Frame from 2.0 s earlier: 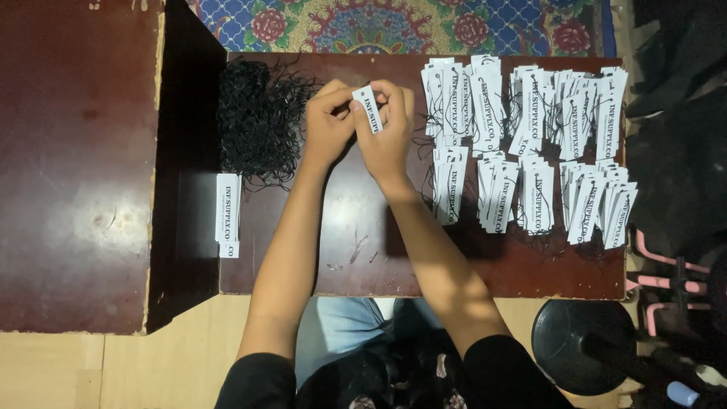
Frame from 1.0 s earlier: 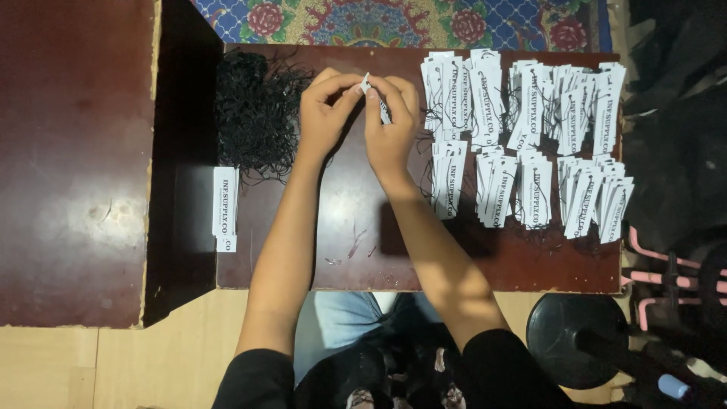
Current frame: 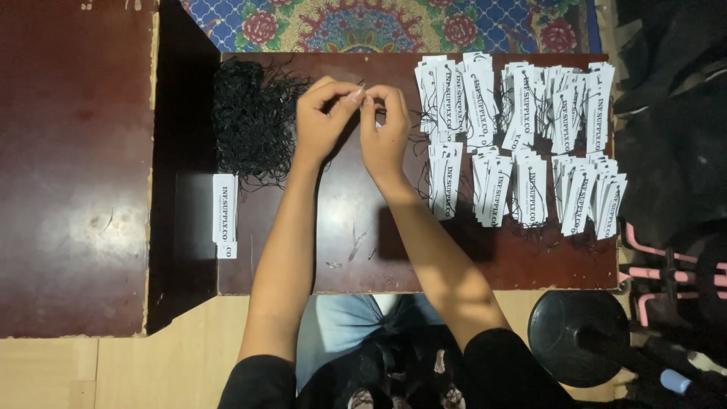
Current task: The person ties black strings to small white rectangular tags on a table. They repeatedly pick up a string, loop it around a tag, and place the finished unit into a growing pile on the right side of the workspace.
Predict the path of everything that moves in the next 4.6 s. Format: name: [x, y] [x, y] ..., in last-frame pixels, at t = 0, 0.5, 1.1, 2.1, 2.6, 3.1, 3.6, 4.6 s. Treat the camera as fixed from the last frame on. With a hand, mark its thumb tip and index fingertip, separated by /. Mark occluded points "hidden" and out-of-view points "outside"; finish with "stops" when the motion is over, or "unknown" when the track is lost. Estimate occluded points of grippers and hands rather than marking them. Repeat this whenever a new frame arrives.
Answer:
white printed tag: [371, 111] [341, 113] [318, 92] [331, 85] [316, 79] [311, 80] [328, 89] [450, 156]
bunch of black strings: [298, 93] [299, 100] [306, 102] [307, 98] [300, 95] [298, 95] [309, 97] [326, 96]
black string: [362, 93] [345, 98] [324, 95] [332, 88] [320, 82] [321, 84] [330, 93] hidden
left hand: [362, 92]/[364, 89] [329, 76]/[335, 93] [287, 69]/[299, 74] [326, 75]/[309, 58] [307, 68]/[279, 46] [301, 69]/[267, 44] [325, 76]/[305, 45] [316, 67]/[315, 54]
right hand: [370, 96]/[366, 97] [357, 111]/[351, 116] [351, 113]/[353, 112] [339, 111]/[353, 95] [341, 110]/[351, 100] [359, 113]/[349, 101] [340, 111]/[345, 103] [450, 193]/[461, 181]

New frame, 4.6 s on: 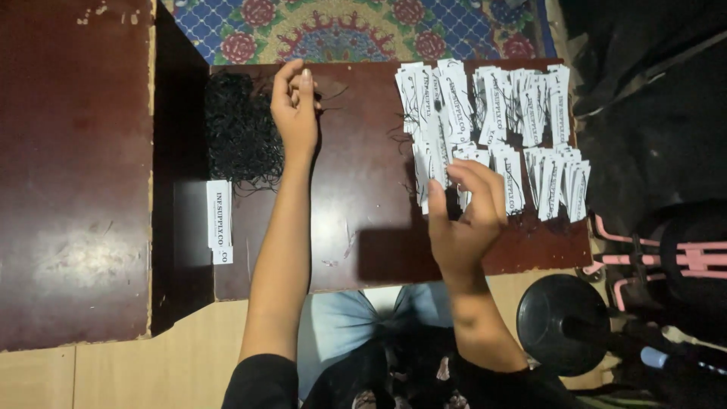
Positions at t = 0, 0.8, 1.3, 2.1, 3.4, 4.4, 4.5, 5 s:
white printed tag: [436, 148] [431, 180] stops
bunch of black strings: [316, 102] [309, 107] [314, 108] [322, 107] [300, 96] [304, 108] stops
left hand: [305, 76]/[303, 64] [280, 78]/[302, 87] [299, 75]/[315, 86] [331, 86]/[341, 107] [277, 80]/[284, 75] [323, 89]/[322, 89] stops
right hand: [439, 179]/[448, 168] [372, 171]/[375, 167] [338, 120]/[340, 118] [341, 103]/[337, 96] [366, 117]/[351, 99] [231, 226]/[225, 188] [233, 222]/[225, 186] [238, 212]/[231, 199]

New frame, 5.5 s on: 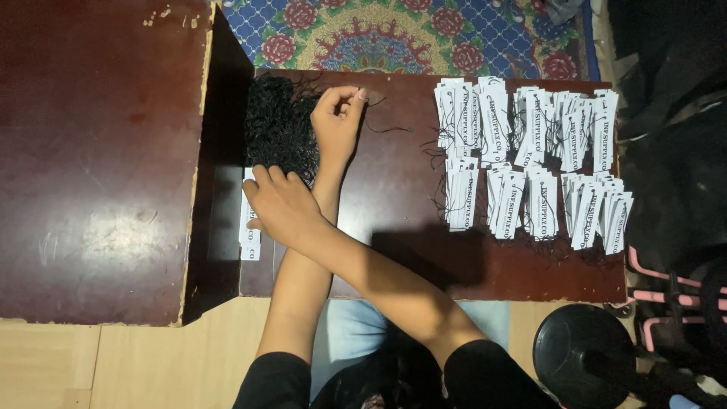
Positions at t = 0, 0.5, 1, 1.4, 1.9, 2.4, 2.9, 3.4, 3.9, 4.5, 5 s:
white printed tag: [250, 201] [250, 201] [251, 196] [277, 182] [399, 119] [391, 117] [392, 118] [390, 116] [384, 129] [380, 120] [361, 105]
black string: [377, 115] [376, 115] [378, 114] [377, 113] [375, 100] [377, 93] [380, 100] [385, 101] [385, 100] [381, 103] [359, 105]
left hand: [361, 92]/[360, 92] [361, 92]/[359, 93] [359, 92]/[359, 92] [363, 91]/[361, 89] [367, 91]/[367, 81] [374, 99]/[379, 90] [380, 103]/[385, 96] [379, 107]/[390, 97] [380, 101]/[383, 112] [372, 93]/[379, 98] [344, 83]/[351, 82]
right hand: [256, 223]/[252, 187] [256, 225]/[255, 183] [254, 220]/[252, 178] [278, 162]/[269, 142] [404, 108]/[405, 90] [381, 112]/[389, 90] [385, 109]/[388, 89] [387, 106]/[390, 88] [386, 108]/[389, 102] [383, 107]/[384, 110] [367, 116]/[368, 119]

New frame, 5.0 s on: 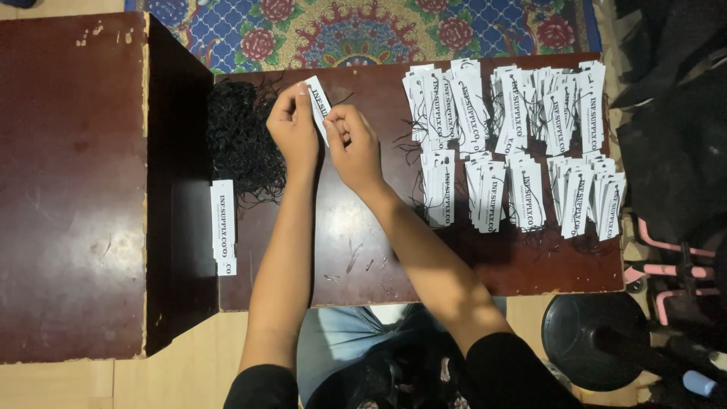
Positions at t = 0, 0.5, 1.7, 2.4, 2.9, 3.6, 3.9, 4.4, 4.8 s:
white printed tag: [320, 110] [315, 113] [315, 109] [321, 109] [329, 113] [528, 65] [628, 83] [586, 108] [586, 108]
bunch of black strings: [295, 114] [299, 114] [299, 111] [299, 111] [307, 112] [314, 111] [321, 111] [322, 111] [287, 111]
left hand: [302, 87]/[310, 85] [301, 89]/[307, 80] [309, 90]/[295, 72] [313, 91]/[298, 73] [323, 93]/[304, 73] [290, 90]/[303, 73] [302, 85]/[312, 79] [302, 84]/[314, 85] [254, 89]/[287, 101]
right hand: [328, 121]/[329, 124] [323, 129]/[325, 128] [324, 125]/[325, 131] [322, 128]/[331, 124] [331, 125]/[330, 114] [504, 87]/[520, 72] [618, 101]/[633, 90] [565, 104]/[580, 102] [328, 141]/[321, 123]

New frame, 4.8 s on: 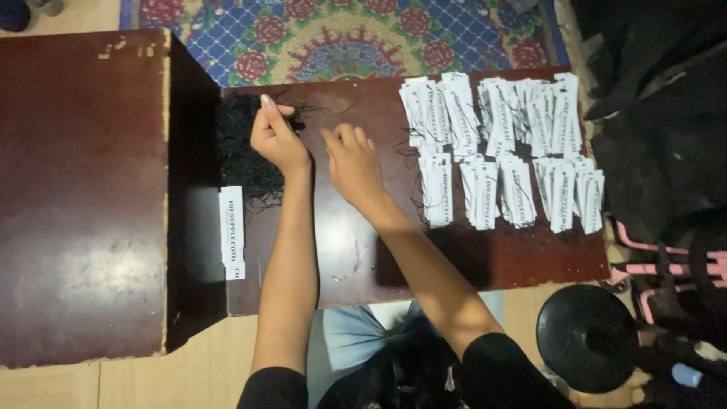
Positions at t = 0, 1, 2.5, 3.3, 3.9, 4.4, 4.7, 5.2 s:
black string: hidden [334, 111] [367, 117] [353, 115] [348, 109] [353, 107] [353, 107] [347, 107]
left hand: [266, 98]/[295, 110] [320, 98]/[336, 109] [325, 107]/[290, 86] [328, 119]/[338, 98] [333, 110]/[346, 96] [346, 107]/[351, 94] [348, 108]/[354, 101] [340, 105]/[344, 102]
right hand: [332, 147]/[326, 131] [349, 118]/[345, 121] [382, 116]/[377, 106] [363, 109]/[361, 106] [365, 109]/[359, 100] [359, 109]/[368, 86] [359, 111]/[375, 84] [355, 110]/[375, 89]

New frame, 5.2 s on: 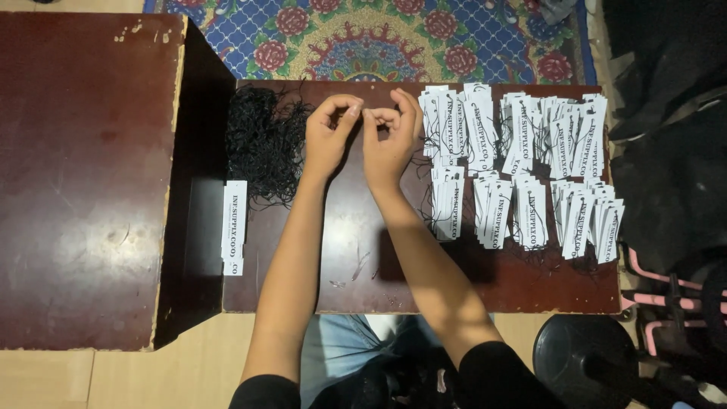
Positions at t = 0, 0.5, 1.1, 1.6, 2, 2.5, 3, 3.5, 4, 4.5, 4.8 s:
white printed tag: [234, 217] [234, 217] [230, 216] [270, 184] [369, 143] [376, 136] [376, 134] [376, 135] [376, 137] stops
left hand: [357, 106]/[361, 104] [356, 106]/[359, 103] [353, 107]/[356, 104] [355, 107]/[358, 101] [354, 104]/[357, 96] [364, 113]/[361, 97] [370, 119]/[367, 97] stops
right hand: [372, 113]/[394, 93] [257, 190]/[251, 173] [240, 225]/[229, 186] [273, 170]/[254, 144] [375, 132]/[384, 110] [381, 127]/[383, 108] [375, 126]/[379, 109] [373, 128]/[377, 111] [374, 126]/[374, 110] [375, 127]/[376, 120] [374, 126]/[373, 126]

